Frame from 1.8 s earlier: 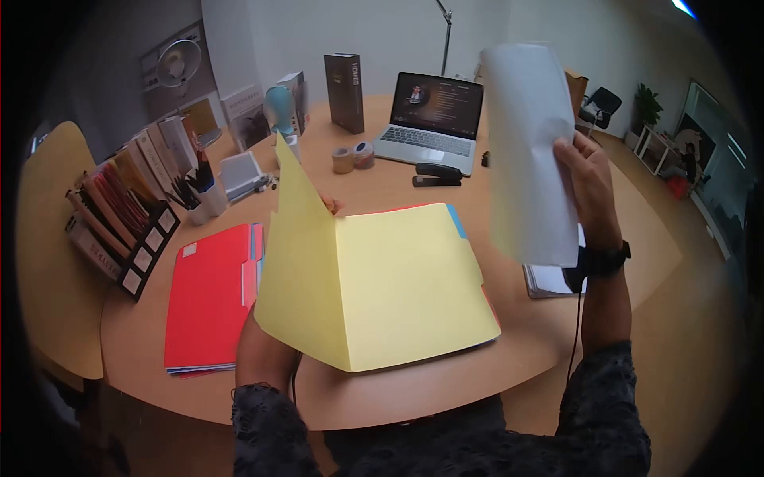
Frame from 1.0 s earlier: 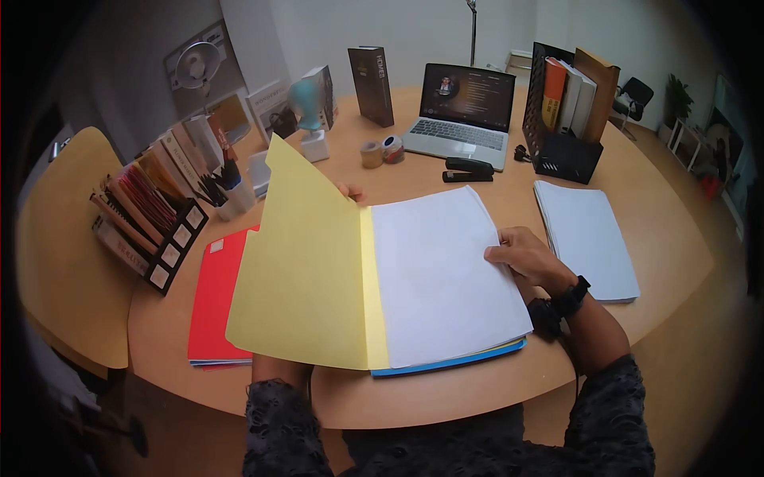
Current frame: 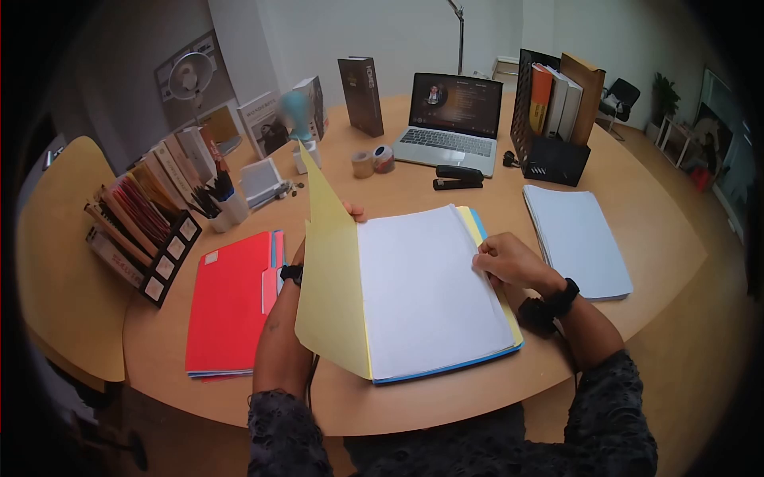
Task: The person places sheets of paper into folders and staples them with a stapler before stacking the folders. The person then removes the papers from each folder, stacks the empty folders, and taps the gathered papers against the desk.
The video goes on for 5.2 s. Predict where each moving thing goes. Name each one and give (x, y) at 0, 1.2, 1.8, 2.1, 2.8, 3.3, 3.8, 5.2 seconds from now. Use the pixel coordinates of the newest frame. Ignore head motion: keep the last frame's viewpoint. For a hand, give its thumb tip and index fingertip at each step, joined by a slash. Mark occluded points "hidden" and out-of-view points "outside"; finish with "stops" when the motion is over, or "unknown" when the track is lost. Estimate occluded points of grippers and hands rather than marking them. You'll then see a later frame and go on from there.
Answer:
yellow folder: (340, 289) (340, 287) (335, 285) (350, 284) (362, 277) (361, 278) (423, 271) (238, 285)
black stapler: (458, 178) (450, 178) (399, 199) (396, 202) (395, 219) (397, 206) (447, 179) (451, 181)
left hand: (344, 207)/(355, 212) (346, 203)/(351, 209) (342, 202)/(356, 205) (343, 203)/(353, 205) (351, 210)/(359, 211) (351, 208)/(358, 209) (360, 209)/(364, 204) (188, 251)/(197, 254)
right hand: (478, 260)/(483, 267) (453, 179)/(446, 165) (408, 200)/(392, 191) (409, 202)/(390, 196) (408, 219)/(392, 213) (412, 205)/(403, 204) (461, 171)/(459, 151) (482, 195)/(477, 205)

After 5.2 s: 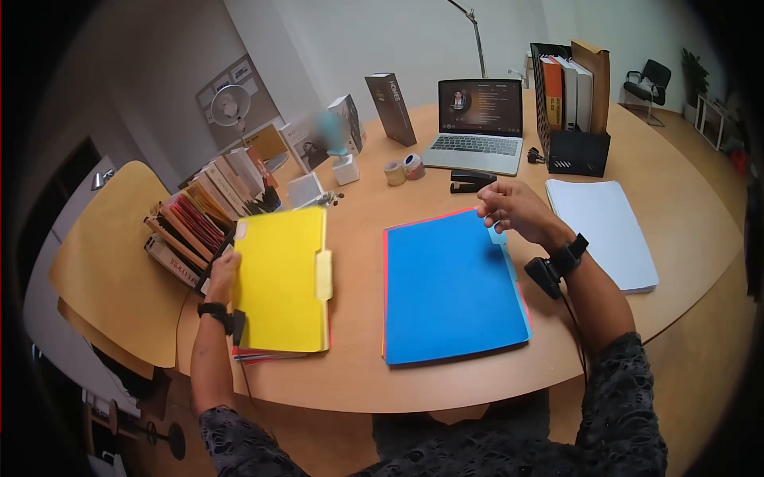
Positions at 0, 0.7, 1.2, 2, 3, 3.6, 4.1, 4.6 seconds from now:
yellow folder: (282, 281) (276, 298) (267, 299) stops
blue folder: (451, 289) (451, 289) (454, 288) (420, 285) stops
white paper sheets: hidden hidden hidden hidden (594, 207) (597, 226) (586, 232) (567, 142)
left hand: (239, 254)/(247, 256) (246, 263)/(242, 265) (421, 244)/(420, 223) (370, 209)/(376, 208) (361, 221)/(377, 215) (364, 218)/(377, 217) (371, 163)/(380, 161) (368, 185)/(377, 184)
right hand: (484, 191)/(483, 201) (485, 204)/(485, 212) (492, 207)/(492, 211) (502, 203)/(506, 188) (561, 238)/(575, 224) (577, 236)/(575, 222) (586, 223)/(578, 213) (581, 120)/(577, 104)

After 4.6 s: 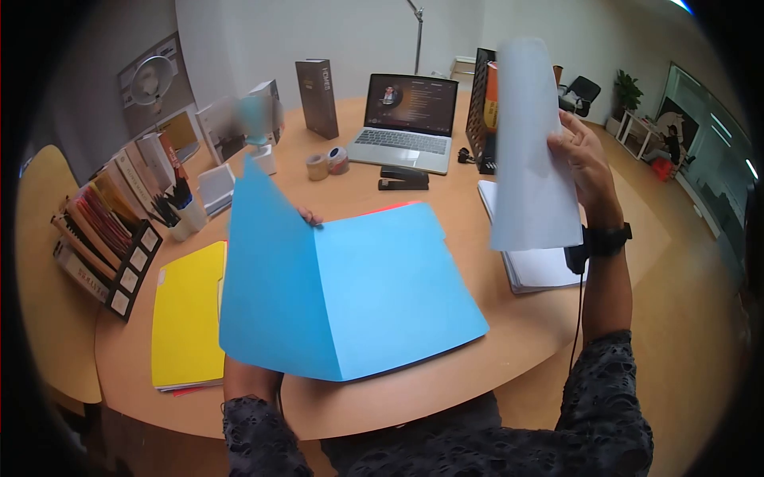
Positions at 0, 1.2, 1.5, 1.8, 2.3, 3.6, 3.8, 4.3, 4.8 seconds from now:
blue folder: (352, 292) (304, 294) (306, 294) (301, 297) (301, 297) (320, 288) (325, 291) (327, 293) (311, 293)
white paper sheets: (532, 149) (388, 287) (385, 290) (388, 293) (395, 297) stops
black stapler: (403, 179) (403, 179) (403, 179) (403, 179) (403, 179) (357, 202) (358, 203) (358, 215) (357, 219)
left hand: (297, 178)/(306, 178) (305, 214)/(307, 214) (308, 212)/(318, 214) (306, 212)/(320, 214) (306, 212)/(317, 211) (306, 207)/(319, 206) (307, 205)/(320, 208) (309, 208)/(321, 208) (313, 212)/(322, 215)
right hand: (550, 130)/(542, 114) (432, 264)/(435, 261) (430, 267)/(435, 270) (437, 263)/(442, 256) (437, 231)/(442, 222) (367, 203)/(356, 196) (369, 208)/(355, 201) (371, 214)/(355, 213) (371, 214)/(356, 214)

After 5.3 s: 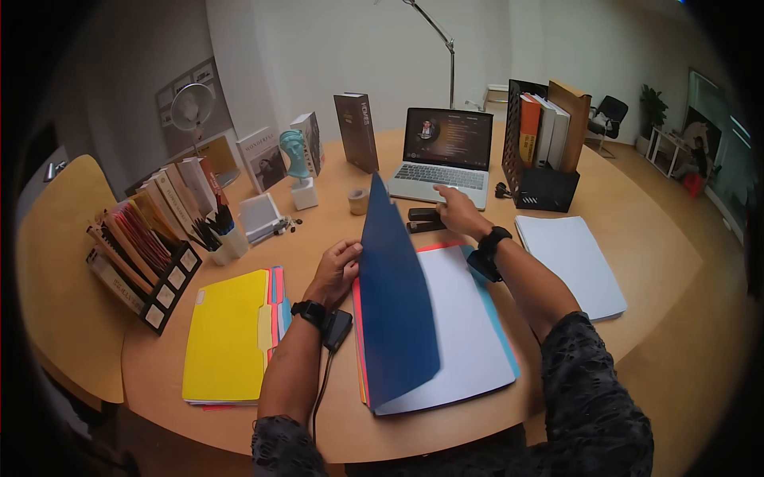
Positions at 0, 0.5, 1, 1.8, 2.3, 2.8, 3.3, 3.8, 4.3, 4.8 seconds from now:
blue folder: (396, 304) (427, 318) (436, 287) (217, 331) (227, 340) stops
pinkish-red folder: (439, 246) (439, 246) (439, 246) (439, 246) (439, 246) (433, 324) (411, 336) (388, 325) (394, 325) (395, 326)
left hand: (357, 245)/(366, 243) (358, 245)/(363, 236) (383, 272)/(389, 266) (179, 319)/(185, 320) (287, 274)/(284, 260) (389, 267)/(385, 257) (357, 258)/(367, 244) (331, 228)/(341, 226) (336, 244)/(347, 241) (336, 248)/(347, 244)
right hand: (443, 205)/(436, 186) (476, 233)/(474, 234) (485, 226)/(484, 217) (475, 234)/(472, 241) (477, 239)/(472, 240) (474, 246)/(472, 250) (434, 262)/(416, 262) (532, 269)/(546, 255) (537, 272)/(548, 260) (552, 269)/(549, 260)

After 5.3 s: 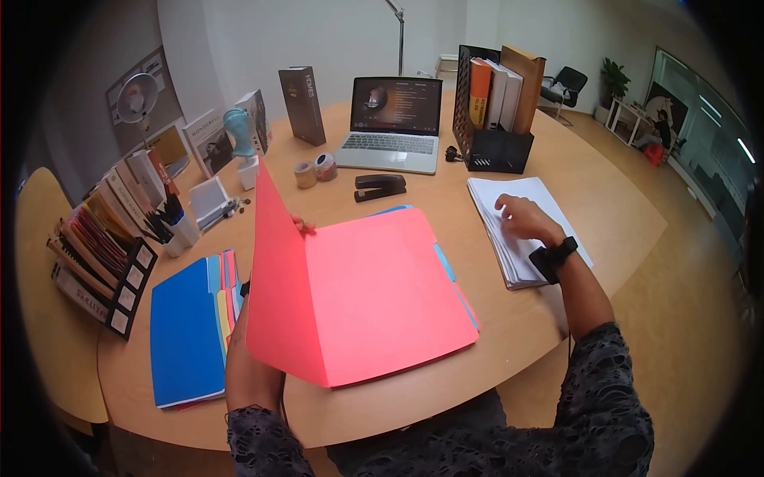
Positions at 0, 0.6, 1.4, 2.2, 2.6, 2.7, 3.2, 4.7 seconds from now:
pinkish-red folder: (352, 298) (353, 299) (358, 298) (359, 297) (359, 298) (359, 298) (361, 299) (292, 298)
white paper sheets: hidden (526, 214) (527, 223) (527, 224) (526, 224) (526, 221) (527, 226) (382, 282)
right hand: (510, 222)/(500, 210) (503, 230)/(506, 225) (497, 226)/(507, 224) (496, 224)/(506, 223) (501, 224)/(504, 225) (501, 224)/(504, 225) (510, 211)/(505, 211) (419, 250)/(427, 256)

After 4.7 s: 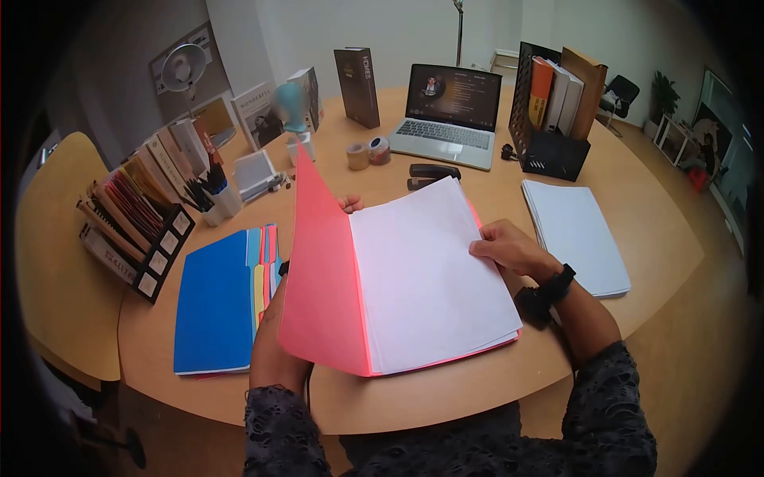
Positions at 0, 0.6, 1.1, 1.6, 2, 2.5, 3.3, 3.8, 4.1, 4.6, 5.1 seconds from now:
pinkish-red folder: (334, 281) (336, 281) (339, 281) (335, 281) (331, 282) (334, 283) (331, 283) (332, 283) (329, 282) (337, 284) (360, 262)
black stapler: (432, 174) (432, 174) (432, 174) (432, 174) (432, 174) (432, 174) (432, 174) (432, 174) (429, 175) (403, 181) (401, 196)
right hand: (472, 248)/(478, 255) (470, 247)/(481, 259) (476, 261)/(485, 262) (472, 258)/(472, 255) (478, 264)/(482, 268) (477, 252)/(479, 252) (478, 261)/(482, 267) (479, 223)/(486, 225) (442, 167)/(436, 158) (418, 181)/(409, 175) (413, 198)/(400, 195)

